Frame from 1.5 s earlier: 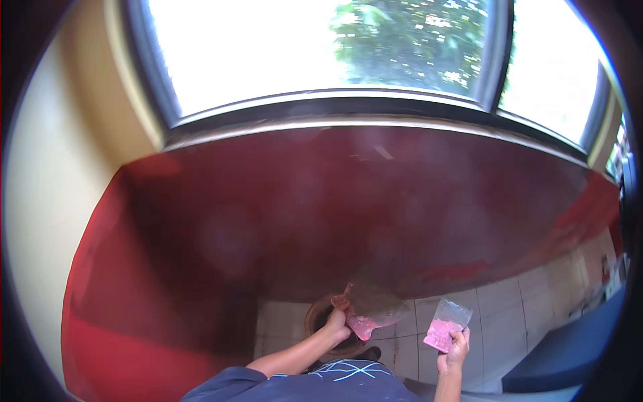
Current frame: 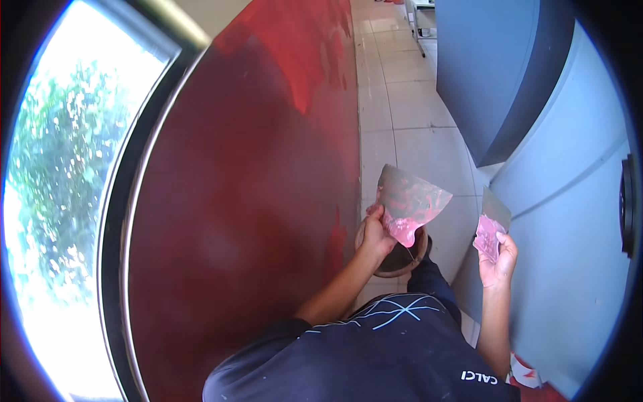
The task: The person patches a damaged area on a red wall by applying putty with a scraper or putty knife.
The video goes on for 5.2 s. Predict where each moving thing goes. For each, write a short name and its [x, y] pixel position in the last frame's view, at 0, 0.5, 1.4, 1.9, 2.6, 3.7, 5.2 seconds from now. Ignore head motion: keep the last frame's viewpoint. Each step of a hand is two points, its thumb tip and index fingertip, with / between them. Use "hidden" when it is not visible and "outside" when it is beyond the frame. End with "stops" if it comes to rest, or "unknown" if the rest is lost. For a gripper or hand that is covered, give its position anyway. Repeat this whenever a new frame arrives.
wide scraper with pink handle: [410, 204] [407, 117] [394, 37] [391, 18] [380, 3] outside outside
narrow scraper with pink handle: [491, 225] [485, 97] [450, 32] [420, 3] outside outside outside
brown bucket of putty: [392, 248] [396, 151] [388, 52] [387, 30] [377, 10] outside outside
right hand: [500, 238]/[497, 225] [493, 102]/[490, 96] [455, 33]/[454, 32] [423, 1]/outside outside outside outside

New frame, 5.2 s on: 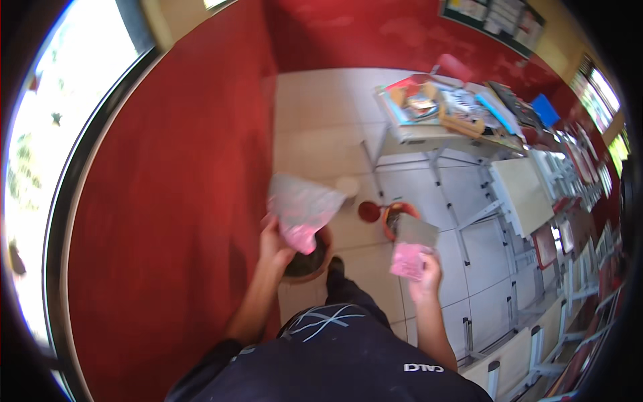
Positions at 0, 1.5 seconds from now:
wide scraper with pink handle: [302, 211] [291, 60]
narrow scraper with pink handle: [413, 247] [342, 70]
brown bucket of putty: [303, 253] [296, 74]
left hand: [275, 219]/[287, 210] [281, 56]/[288, 56]
right hand: [420, 259]/[421, 248] [346, 71]/[346, 70]

